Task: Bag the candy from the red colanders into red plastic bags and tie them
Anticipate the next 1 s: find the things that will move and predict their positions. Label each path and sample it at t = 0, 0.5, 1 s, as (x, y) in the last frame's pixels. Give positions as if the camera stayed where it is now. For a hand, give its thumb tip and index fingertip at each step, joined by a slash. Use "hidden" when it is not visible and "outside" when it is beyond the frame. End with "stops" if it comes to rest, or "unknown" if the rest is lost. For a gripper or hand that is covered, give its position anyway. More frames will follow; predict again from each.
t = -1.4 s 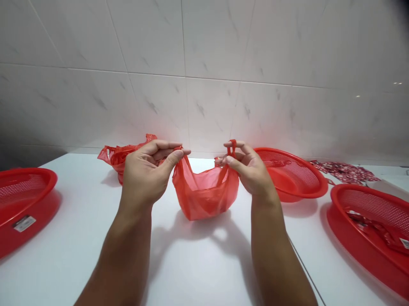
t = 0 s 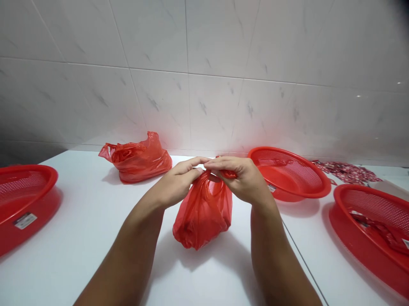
small red plastic bag: (203, 212) (209, 197) (209, 189)
left hand: (207, 169)/(217, 165) (207, 170)/(208, 161) (184, 169)/(180, 176)
right hand: (213, 171)/(201, 168) (211, 164)/(202, 160) (232, 164)/(234, 177)

